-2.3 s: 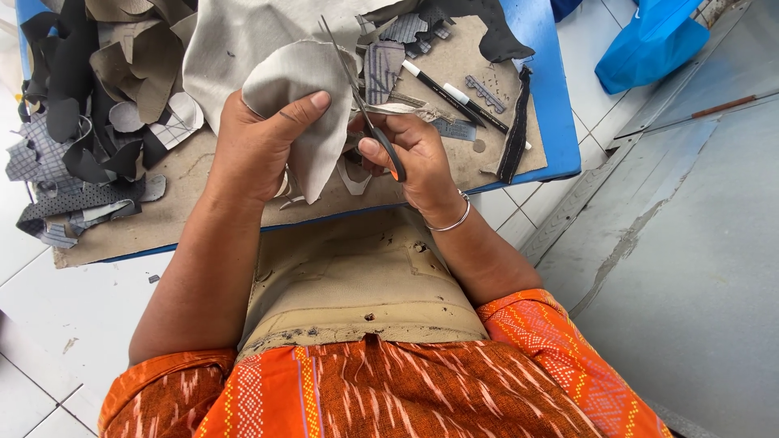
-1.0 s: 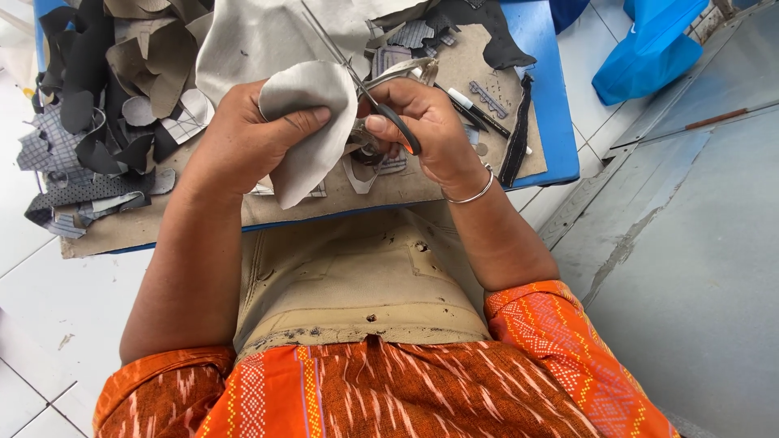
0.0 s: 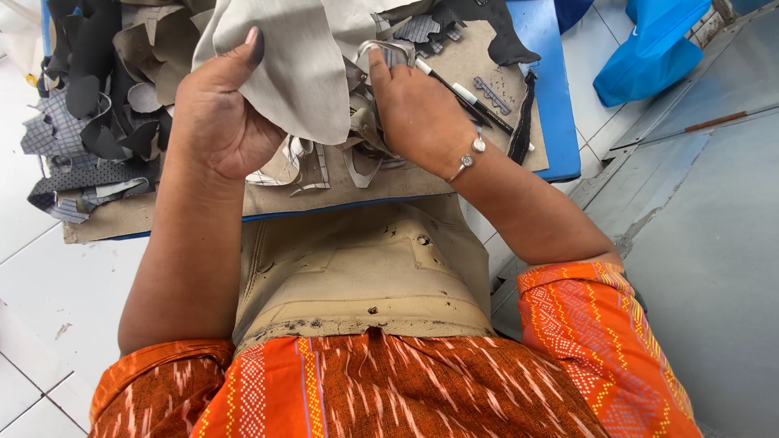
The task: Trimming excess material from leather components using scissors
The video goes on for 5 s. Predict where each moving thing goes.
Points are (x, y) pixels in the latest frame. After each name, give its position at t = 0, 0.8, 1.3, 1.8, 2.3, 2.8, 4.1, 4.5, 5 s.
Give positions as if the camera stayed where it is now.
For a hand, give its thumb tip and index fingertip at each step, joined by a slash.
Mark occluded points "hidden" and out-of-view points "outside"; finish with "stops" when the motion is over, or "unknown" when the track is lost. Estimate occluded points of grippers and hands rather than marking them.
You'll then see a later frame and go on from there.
grey-beige oval leather piece: (290, 67) (328, 86) (324, 74) (360, 52) (354, 60) (356, 54) (351, 68) (348, 74) (346, 72)
left hand: (258, 35)/(274, 19) (305, 139)/(325, 26) (317, 94)/(278, 6) (269, 97)/(308, 28) (270, 98)/(271, 19) (340, 85)/(297, 15) (331, 91)/(331, 56) (330, 94)/(327, 55) (332, 109)/(323, 47)
right hand: (402, 104)/(374, 51) (364, 71)/(359, 64) (348, 76)/(351, 64) (376, 65)/(384, 64) (366, 74)/(375, 68) (361, 78)/(370, 65) (368, 81)/(371, 52) (369, 85)/(371, 53) (376, 76)/(374, 50)

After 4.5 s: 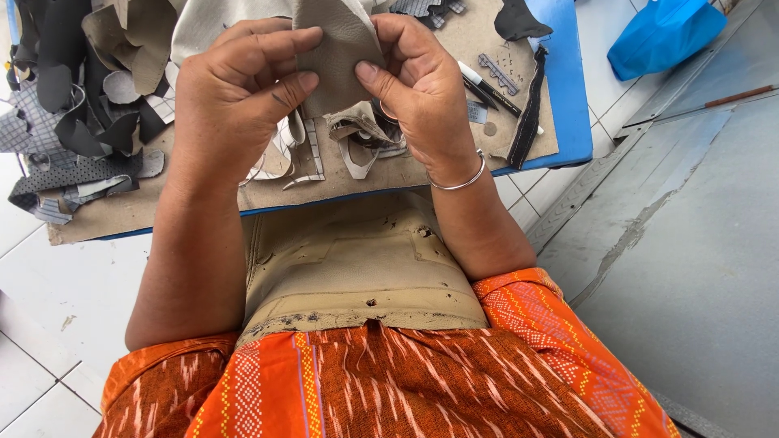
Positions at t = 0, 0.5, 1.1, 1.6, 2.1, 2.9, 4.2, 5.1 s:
grey-beige oval leather piece: (336, 56) (334, 54) (284, 28) (313, 41) (344, 68) (358, 95) (335, 78) (281, 57)
scissors with black and orange handles: (381, 102) (381, 102) (355, 68) (387, 81) (387, 81) (387, 81) (387, 81) (412, 41)
left hand: (318, 79)/(311, 35) (321, 96)/(307, 26) (274, 51)/outside (299, 82)/(273, 14) (334, 115)/(333, 66) (333, 141)/(343, 61) (320, 112)/(316, 59) (259, 78)/(246, 11)
right hand: (359, 69)/(361, 32) (367, 57)/(365, 28) (375, 111)/(386, 62) (385, 53)/(366, 22) (359, 73)/(364, 46) (360, 41)/(355, 29) (376, 38)/(372, 51) (427, 76)/(405, 29)

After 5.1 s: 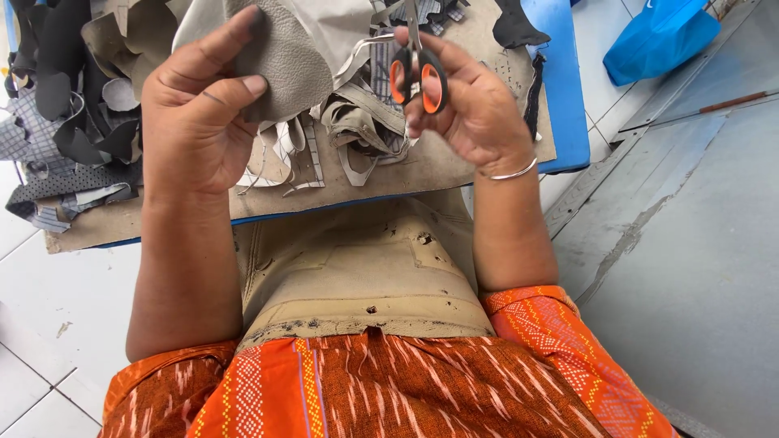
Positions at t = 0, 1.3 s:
scissors with black and orange handles: (415, 51) (368, 100)
left hand: (260, 84)/(247, 18) (293, 91)/(252, 7)
right hand: (427, 83)/(405, 36) (371, 149)/(356, 107)

